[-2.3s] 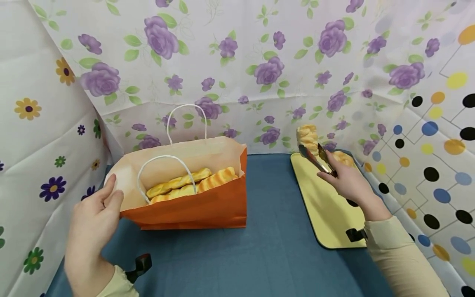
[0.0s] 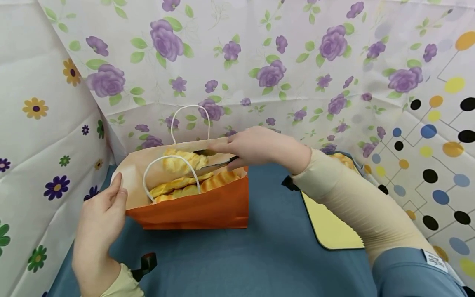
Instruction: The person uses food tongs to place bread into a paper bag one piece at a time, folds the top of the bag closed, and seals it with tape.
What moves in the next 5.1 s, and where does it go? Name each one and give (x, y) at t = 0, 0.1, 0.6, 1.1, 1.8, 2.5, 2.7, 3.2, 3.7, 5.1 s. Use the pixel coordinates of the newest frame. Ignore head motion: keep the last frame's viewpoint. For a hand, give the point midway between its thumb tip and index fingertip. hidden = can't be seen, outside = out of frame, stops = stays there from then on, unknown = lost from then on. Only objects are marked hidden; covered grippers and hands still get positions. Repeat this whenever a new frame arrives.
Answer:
metal food tongs: (210, 161) (207, 164) (188, 179) (187, 175) (189, 168) (237, 137) (268, 125) (320, 137) (350, 161) (346, 164)
oblong twisted bread roll: (183, 162) (181, 167) (165, 183) stops
right hand: (216, 161) (211, 164) (193, 175) (191, 171) (193, 164) (240, 139) (271, 129) (320, 141) (349, 161) (347, 164)

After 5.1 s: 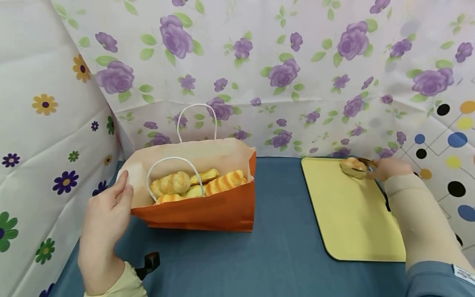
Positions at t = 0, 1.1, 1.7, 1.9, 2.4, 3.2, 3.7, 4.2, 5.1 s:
metal food tongs: (361, 169) (361, 170) (360, 168) (354, 165) (325, 162) (284, 138) (230, 166) (215, 174) (277, 129)
small round knotted bun: (354, 167) (353, 166) (350, 163) (341, 159) (311, 154) (262, 126) (202, 166) (201, 179) (200, 180)
right hand: (362, 169) (360, 171) (358, 169) (351, 168) (327, 166) (286, 142) (236, 166) (215, 173) (277, 138)

